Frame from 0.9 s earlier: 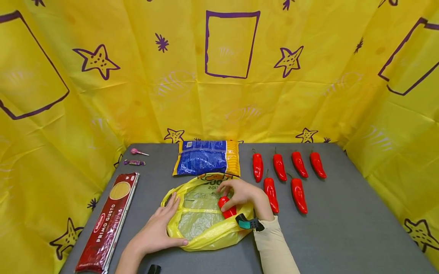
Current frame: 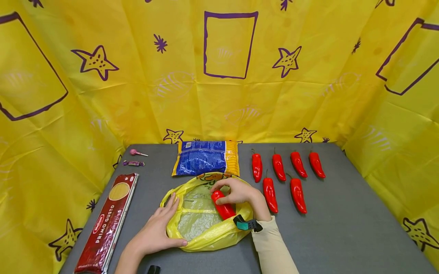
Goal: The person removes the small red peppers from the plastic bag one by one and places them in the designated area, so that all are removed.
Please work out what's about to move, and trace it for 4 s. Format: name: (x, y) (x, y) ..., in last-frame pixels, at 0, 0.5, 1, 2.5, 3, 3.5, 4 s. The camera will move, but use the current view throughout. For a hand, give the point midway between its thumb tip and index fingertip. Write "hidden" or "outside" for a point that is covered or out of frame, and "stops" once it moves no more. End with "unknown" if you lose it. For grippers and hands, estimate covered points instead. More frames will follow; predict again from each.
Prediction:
small red pepper: (223, 205) (222, 202) (218, 199) (268, 192) (313, 194) (321, 199) (322, 200)
right hand: (211, 200) (211, 197) (208, 191) (263, 181) (308, 180) (319, 187) (318, 187)

